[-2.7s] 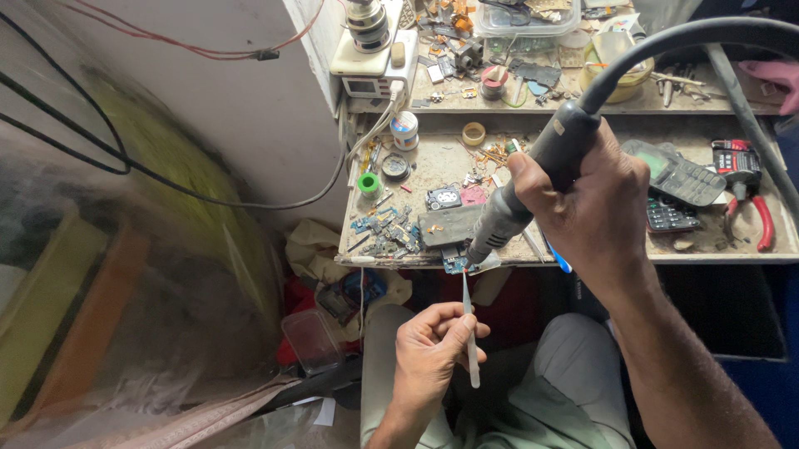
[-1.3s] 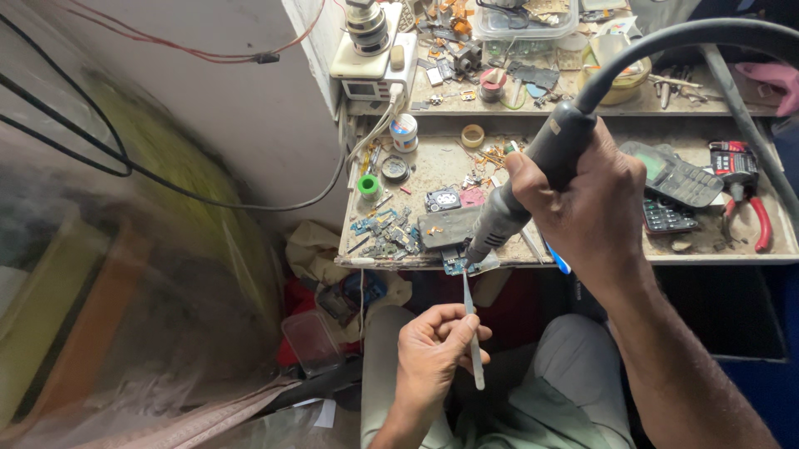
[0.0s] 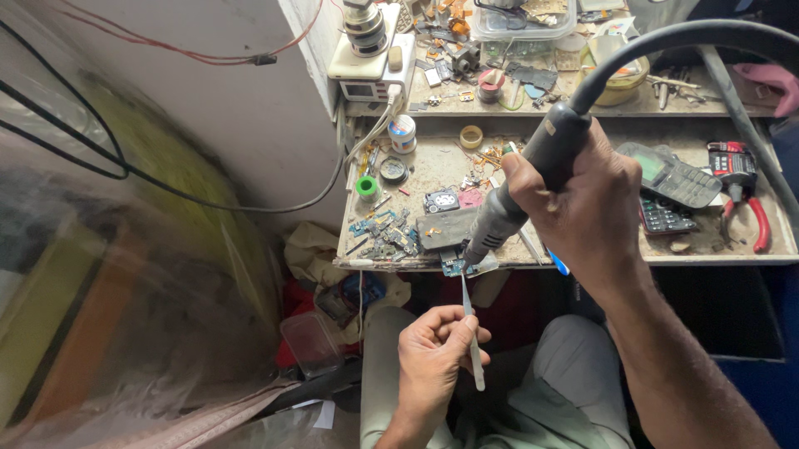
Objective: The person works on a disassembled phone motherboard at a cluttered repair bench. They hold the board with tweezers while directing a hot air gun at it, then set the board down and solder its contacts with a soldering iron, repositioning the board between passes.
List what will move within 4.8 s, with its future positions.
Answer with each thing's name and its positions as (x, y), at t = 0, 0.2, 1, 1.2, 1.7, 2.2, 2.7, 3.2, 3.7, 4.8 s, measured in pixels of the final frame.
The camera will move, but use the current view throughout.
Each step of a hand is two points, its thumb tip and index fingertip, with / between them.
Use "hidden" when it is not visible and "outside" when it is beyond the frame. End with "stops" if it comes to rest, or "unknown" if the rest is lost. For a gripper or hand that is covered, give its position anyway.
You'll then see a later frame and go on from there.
hot air gun: (529, 182) (532, 180) outside outside outside outside stops
metal tweezers: (472, 332) (471, 332) (390, 356) (384, 350) (382, 373) (353, 337) (353, 333) (350, 264) hidden (381, 292)
left hand: (470, 319)/(475, 316) (470, 323)/(474, 317) (400, 361)/(399, 348) (401, 348)/(397, 337) (383, 379)/(385, 368) (372, 334)/(368, 325) (361, 347)/(358, 336) (355, 277)/(348, 265) (343, 246)/(343, 236) (376, 311)/(382, 286)
right hand: (511, 157)/(542, 156) (520, 150)/(553, 147) outside/(787, 35) outside outside outside outside (769, 77)/(767, 63) (754, 214)/(738, 207) (477, 246)/(452, 206)

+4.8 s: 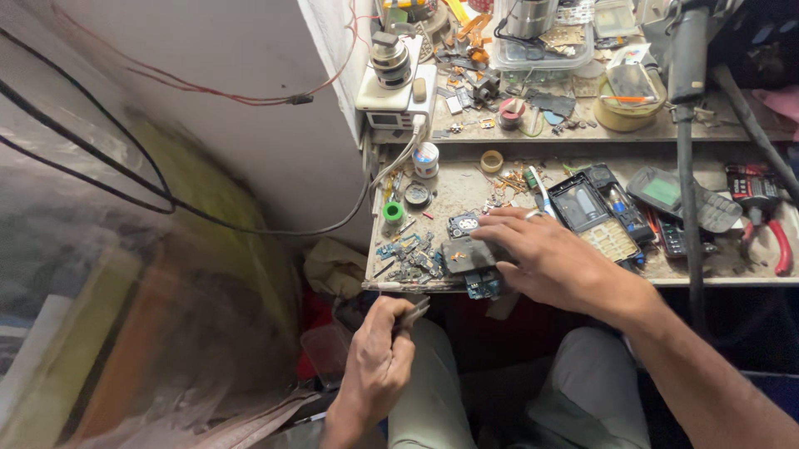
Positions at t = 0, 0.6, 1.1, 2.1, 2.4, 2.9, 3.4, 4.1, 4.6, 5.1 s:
metal tweezers: (409, 314) (432, 301) (426, 229) (410, 228) stops
blue phone motherboard: (474, 259) (474, 259) (474, 259) (460, 218) (431, 255) (433, 280) (432, 290) (424, 293) (422, 296) (428, 293)
dark gray rectangular slab: (481, 252) (501, 223) (548, 216) (536, 219) stops
thin flat metal file: (546, 250) (546, 250) (546, 250) (546, 250) (546, 250) (546, 250) (546, 250) (546, 250) (547, 258) (611, 256)
left hand: (402, 331)/(408, 307) (421, 311)/(427, 274) (416, 248)/(428, 224) (451, 247)/(475, 200) (411, 264)/(454, 238) (407, 287)/(455, 263) (404, 294)/(452, 272) (398, 295)/(445, 274) (397, 299)/(444, 277) (417, 307)/(441, 276)
right hand: (500, 268)/(475, 230) (516, 242)/(509, 201) (546, 237)/(563, 211) (534, 287)/(514, 264) (549, 280)/(543, 258) (574, 290)/(576, 269) (557, 282)/(571, 270) (548, 282)/(562, 268) (547, 269)/(567, 273) (620, 253)/(641, 255)

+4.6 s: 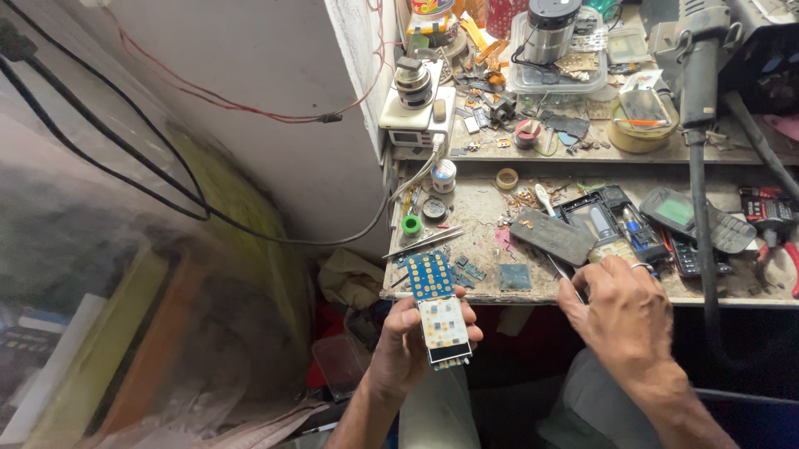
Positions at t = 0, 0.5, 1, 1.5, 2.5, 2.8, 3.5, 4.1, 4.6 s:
blue phone motherboard: (438, 308) (444, 305) (432, 309) (436, 274) (440, 268) (437, 292) (451, 304) stops
thin flat metal file: (563, 273) (625, 274) (577, 199) (459, 200) (457, 199) (523, 243) (534, 291) (534, 295) (536, 299)
left hand: (415, 309)/(459, 290) (433, 319)/(457, 289) (433, 330)/(434, 286) (429, 299)/(428, 254) (442, 290)/(440, 256) (437, 316)/(437, 266) (447, 330)/(449, 277) stops
right hand: (561, 285)/(581, 290) (635, 271)/(656, 273) (588, 184)/(588, 173) (470, 202)/(456, 197) (462, 205)/(463, 199) (518, 257)/(505, 242) (533, 298)/(529, 286) (540, 309)/(528, 292) (546, 307)/(535, 292)

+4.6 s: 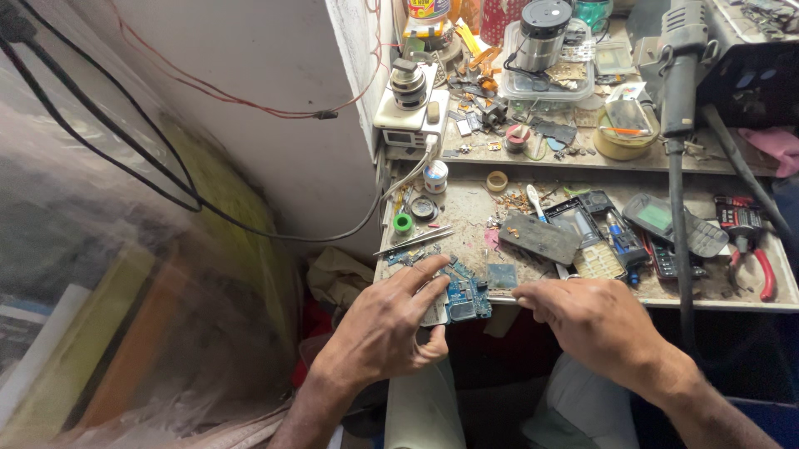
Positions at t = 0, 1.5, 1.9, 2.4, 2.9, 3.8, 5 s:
blue phone motherboard: (442, 304) (444, 308) (446, 302) (437, 293) (404, 292) (461, 278) (461, 273)
thin flat metal file: (522, 297) (526, 299) (532, 271) (509, 260) (516, 260) (614, 221) (620, 226)
small green spool: (402, 223) (402, 223) (402, 223) (402, 223) (402, 223) (402, 223) (422, 216)
left hand: (435, 329)/(443, 277) (439, 336)/(449, 280) (439, 325)/(451, 276) (427, 314)/(440, 270) (396, 318)/(403, 270) (449, 293)/(461, 259) (429, 226)/(423, 214)
right hand: (530, 306)/(520, 291) (535, 306)/(533, 296) (538, 280)/(537, 263) (517, 268)/(507, 256) (522, 269)/(535, 269) (614, 236)/(632, 243) (612, 262)/(619, 248)

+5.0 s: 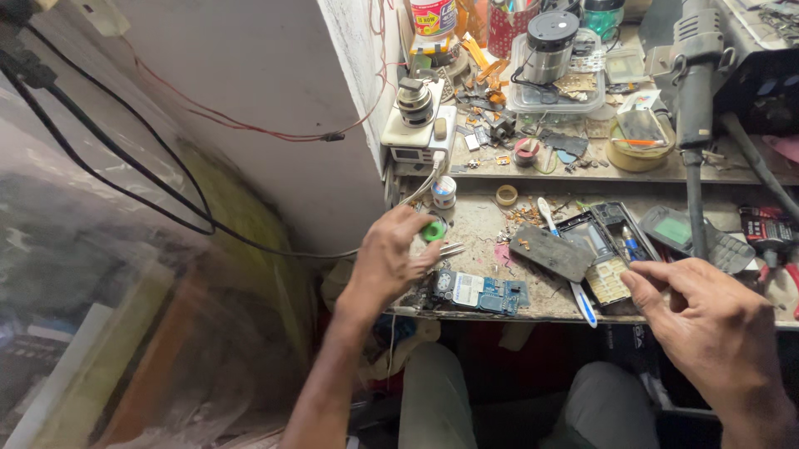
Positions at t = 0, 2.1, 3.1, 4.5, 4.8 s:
thin flat metal file: (639, 237) (630, 255) (628, 250) (570, 322) (577, 305)
small green spool: (432, 231) (469, 226) stops
left hand: (440, 240)/(434, 228) (236, 202)/(225, 172) (169, 361)/(159, 352) (515, 385)/(528, 398) (505, 380)/(527, 404)
right hand: (630, 276)/(638, 262) (709, 399)/(725, 383) (656, 295)/(673, 284) (580, 323)/(562, 304) (583, 315)/(568, 298)

